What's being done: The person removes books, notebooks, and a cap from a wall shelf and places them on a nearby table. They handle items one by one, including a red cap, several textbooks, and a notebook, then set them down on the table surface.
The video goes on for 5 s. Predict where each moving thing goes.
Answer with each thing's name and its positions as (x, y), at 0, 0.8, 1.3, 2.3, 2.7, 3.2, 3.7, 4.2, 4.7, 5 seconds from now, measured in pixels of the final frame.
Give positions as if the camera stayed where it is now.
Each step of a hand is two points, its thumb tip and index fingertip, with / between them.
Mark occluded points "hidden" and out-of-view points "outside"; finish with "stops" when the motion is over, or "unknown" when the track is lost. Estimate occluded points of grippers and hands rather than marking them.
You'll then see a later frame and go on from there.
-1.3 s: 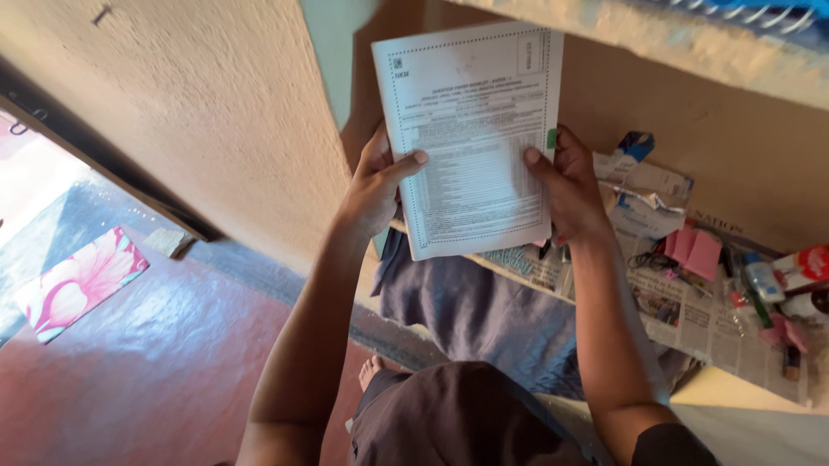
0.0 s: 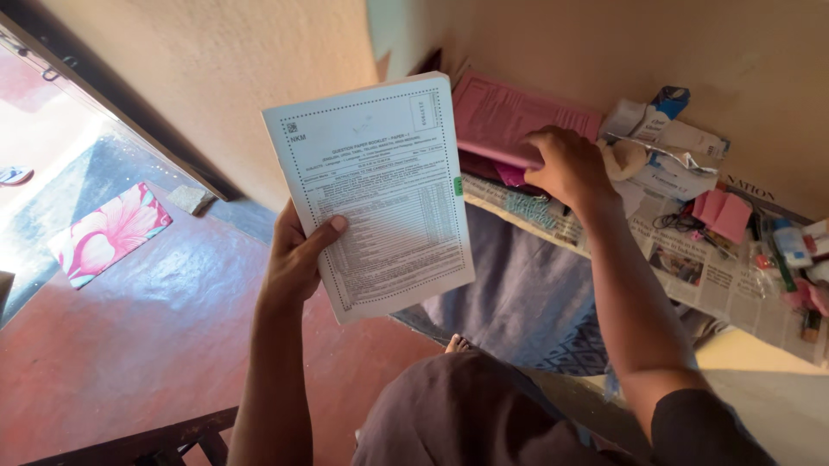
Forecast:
white printed question booklet: (373, 197) (311, 381) outside outside outside outside outside outside hidden hidden
pink printed booklet: (522, 120) (503, 117) (487, 177) stops
left hand: (339, 220)/(336, 189) (314, 338)/(315, 310) outside outside outside outside outside outside outside outside
right hand: (522, 173)/(522, 140) (553, 147)/(551, 141) (454, 181)/(453, 155) outside outside outside outside outside outside (405, 463)/(403, 451)

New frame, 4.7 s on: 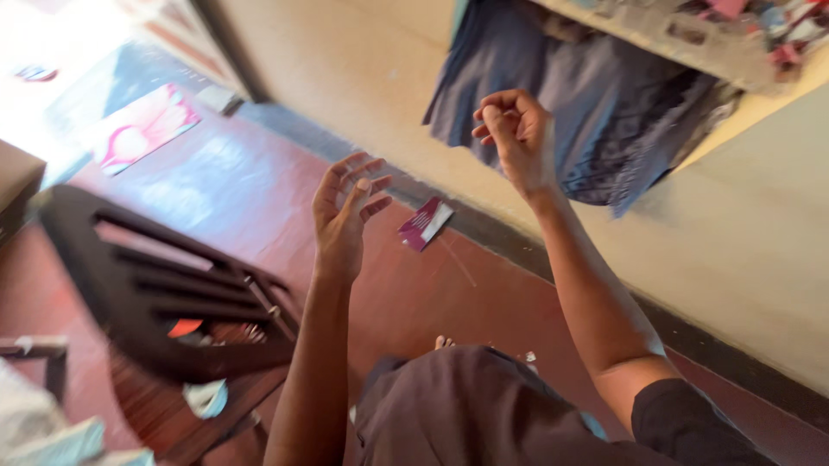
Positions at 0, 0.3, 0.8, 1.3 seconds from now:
left hand: (364, 180)/(364, 156) (427, 85)/(428, 69) outside outside
right hand: (489, 104)/(485, 100) (526, 42)/(522, 42) outside outside

